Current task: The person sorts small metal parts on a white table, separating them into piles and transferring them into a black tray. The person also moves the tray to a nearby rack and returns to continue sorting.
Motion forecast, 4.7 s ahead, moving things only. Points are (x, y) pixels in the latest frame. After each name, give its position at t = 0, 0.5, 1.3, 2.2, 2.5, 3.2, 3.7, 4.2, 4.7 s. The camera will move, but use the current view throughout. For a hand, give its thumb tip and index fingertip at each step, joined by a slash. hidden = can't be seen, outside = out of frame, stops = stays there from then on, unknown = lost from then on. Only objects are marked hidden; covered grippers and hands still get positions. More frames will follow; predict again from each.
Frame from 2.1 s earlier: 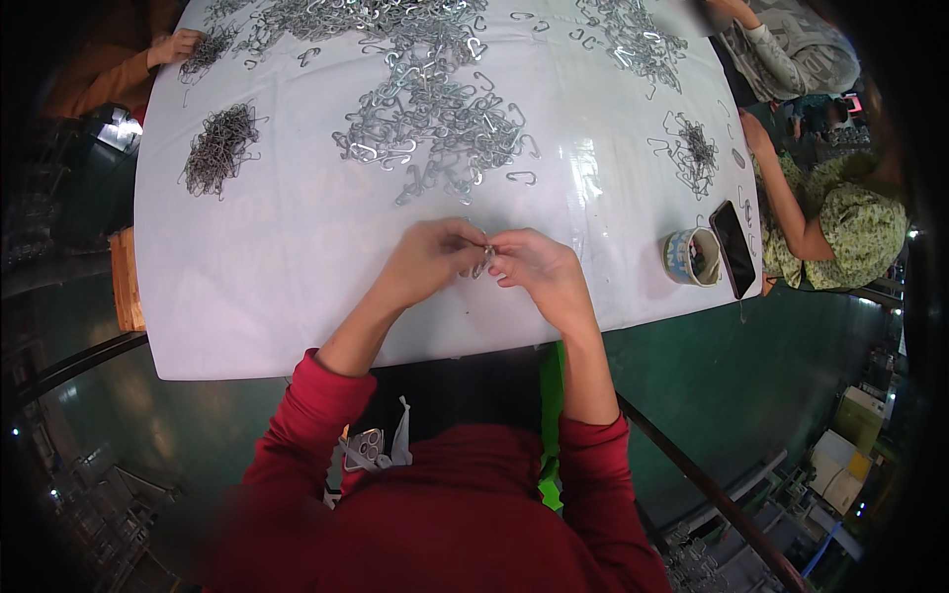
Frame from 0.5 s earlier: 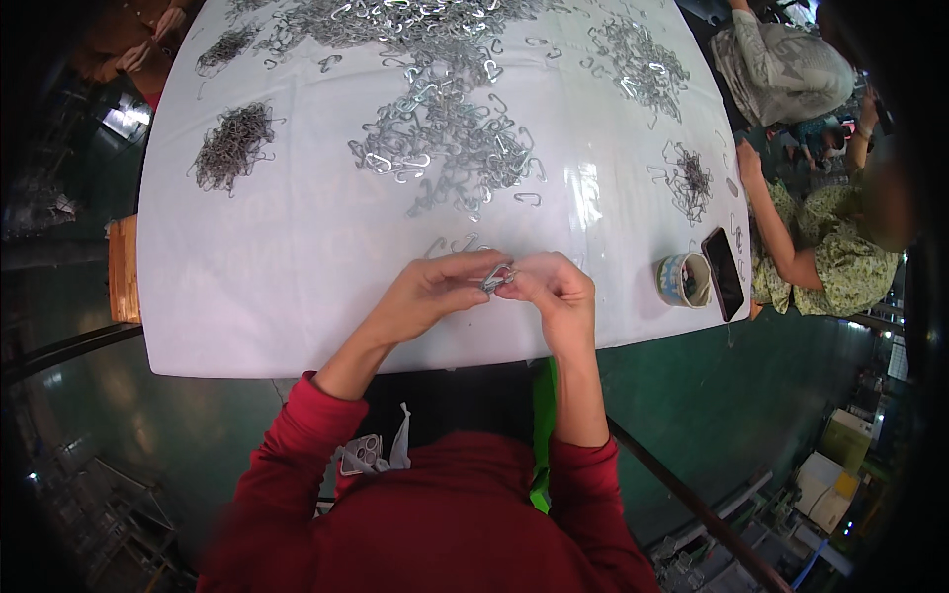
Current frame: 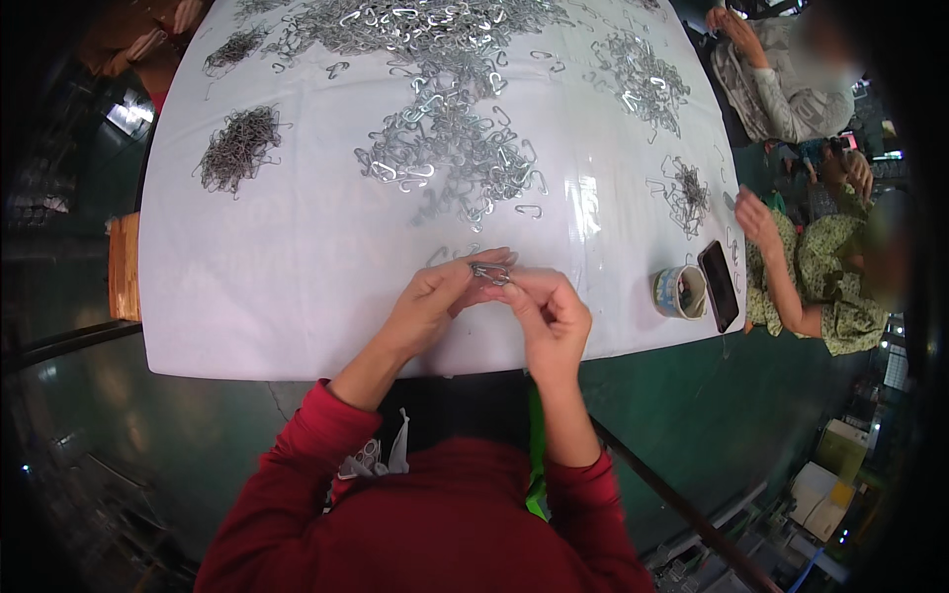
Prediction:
small stack of silver metal hooks: (491, 274) (460, 287) (462, 289) (475, 277) (467, 287) (517, 270) (530, 267) (577, 275) (577, 275)
left hand: (461, 263)/(497, 258) (432, 256)/(478, 272) (442, 254)/(480, 279) (470, 266)/(489, 252) (477, 306)/(487, 270) (505, 192)/(504, 163) (487, 150)/(475, 137) (457, 187)/(464, 189) (425, 200)/(426, 172)
right hand: (509, 291)/(509, 280) (468, 316)/(476, 305) (468, 311)/(475, 308) (491, 276)/(488, 278) (477, 291)/(478, 299) (524, 272)/(528, 276) (534, 276)/(545, 268) (484, 219)/(493, 193) (498, 220)/(499, 212)

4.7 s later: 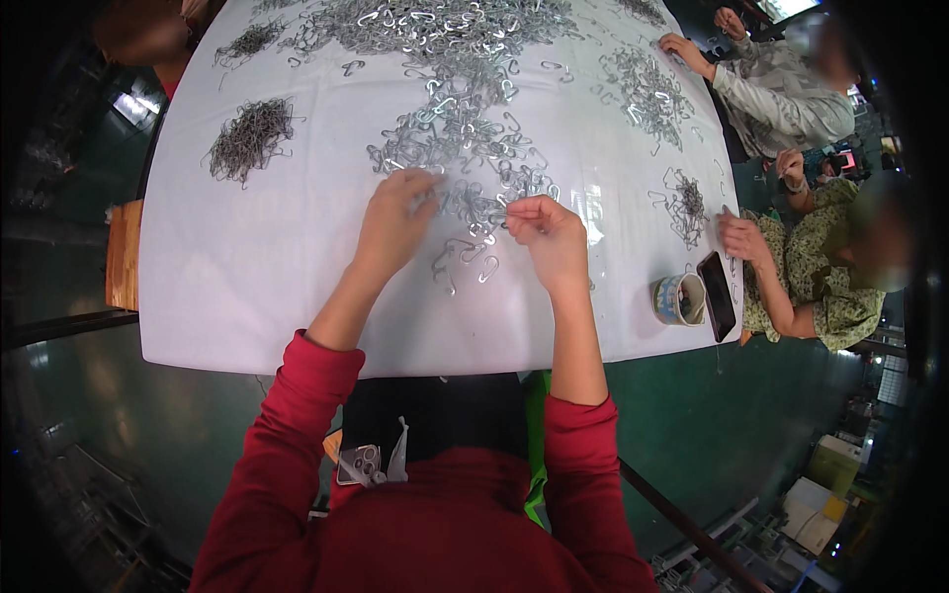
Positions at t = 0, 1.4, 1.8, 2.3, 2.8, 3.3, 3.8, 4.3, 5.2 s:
bunch of silver metal hooks: hidden (450, 212) (453, 225) (420, 232) (383, 207) (439, 206) (359, 174) (412, 197) (413, 188)
left hand: (435, 199)/(438, 172) (437, 201)/(438, 191) (439, 211)/(442, 211) (432, 229)/(430, 232) (406, 199)/(405, 195) (452, 207)/(456, 194) (374, 180)/(365, 157) (428, 193)/(437, 182) (404, 172)/(409, 171)
right hand: (507, 221)/(507, 213) (464, 228)/(462, 217) (479, 238)/(473, 218) (478, 246)/(484, 217) (551, 187)/(557, 181) (561, 199)/(573, 175) (562, 193)/(561, 185) (469, 214)/(479, 174) (408, 200)/(422, 177)

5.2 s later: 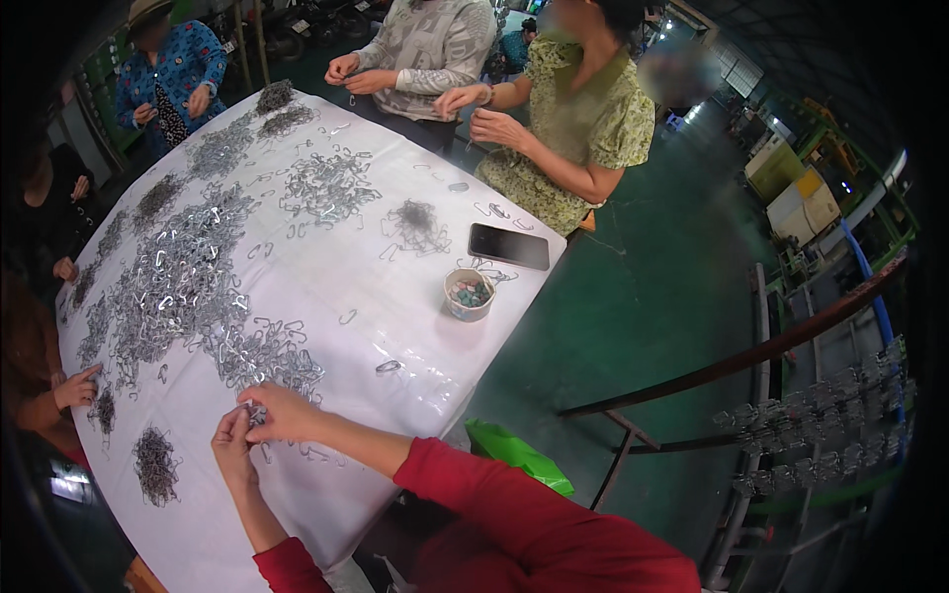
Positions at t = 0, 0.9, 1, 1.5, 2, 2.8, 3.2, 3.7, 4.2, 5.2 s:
small stack of silver metal hooks: (389, 366) (389, 366) (389, 366) (389, 366) (389, 366) (389, 366) (389, 366) (389, 366) (387, 279) (397, 289)
bunch of silver metal hooks: (254, 417) (269, 418) (272, 420) (279, 422) (260, 424) (294, 415) (309, 417) (282, 444) (273, 450) (279, 415)
left hand: (241, 411)/(244, 407) (256, 420)/(254, 405) (262, 417)/(258, 401) (274, 434)/(265, 411) (262, 422)/(260, 412) (290, 418)/(287, 410) (307, 423)/(300, 412) (283, 443)/(279, 429) (268, 447)/(271, 437) (266, 422)/(269, 407)
right hand: (254, 428)/(249, 406) (277, 425)/(276, 410) (279, 423)/(275, 412) (285, 410)/(271, 388) (289, 413)/(279, 400) (297, 412)/(292, 403) (310, 405)/(311, 408) (391, 313)/(390, 301) (395, 279)/(394, 267) (279, 405)/(281, 401)

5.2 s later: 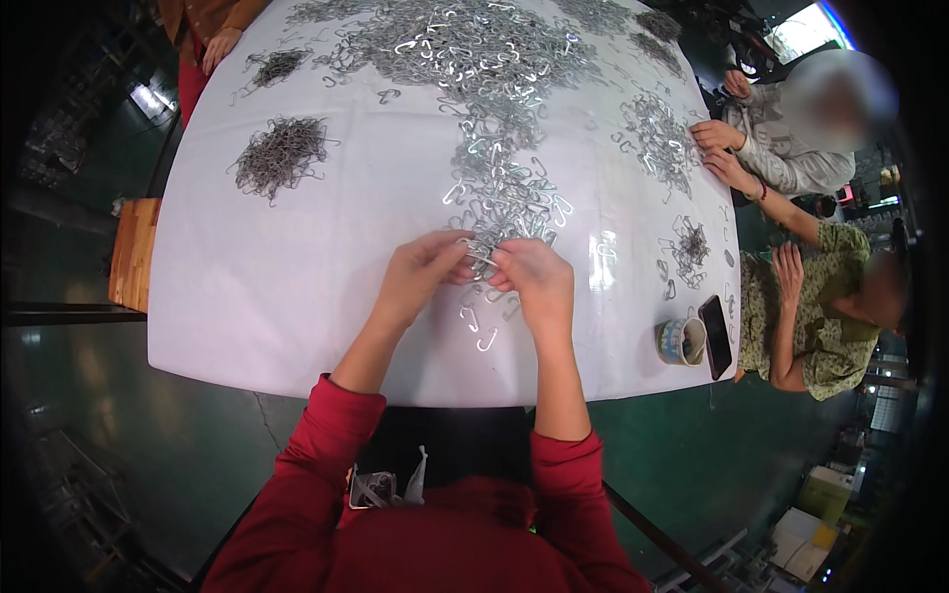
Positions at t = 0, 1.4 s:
bunch of silver metal hooks: (479, 255) (505, 268)
left hand: (461, 246)/(470, 236) (498, 268)/(501, 244)
right hand: (497, 252)/(497, 248) (522, 299)/(524, 295)

